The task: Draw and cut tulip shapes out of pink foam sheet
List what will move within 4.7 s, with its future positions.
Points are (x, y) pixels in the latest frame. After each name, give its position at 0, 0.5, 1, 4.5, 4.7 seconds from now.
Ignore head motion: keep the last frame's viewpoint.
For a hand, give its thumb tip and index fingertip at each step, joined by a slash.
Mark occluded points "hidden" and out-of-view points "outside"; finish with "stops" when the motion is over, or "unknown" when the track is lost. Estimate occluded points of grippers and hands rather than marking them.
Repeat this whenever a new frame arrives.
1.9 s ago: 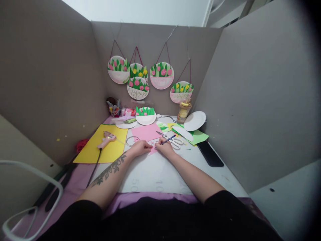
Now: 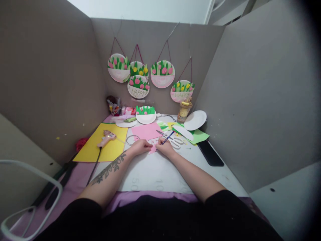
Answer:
blue pencil: (167, 139) (166, 141) (166, 141) hidden (199, 126)
pink foam scrap: (152, 149) (152, 150) (153, 149) (156, 146) (153, 136)
left hand: (151, 149)/(152, 148) (151, 149)/(152, 149) (151, 149)/(152, 148) (149, 150)/(150, 144) (147, 142)/(146, 143)

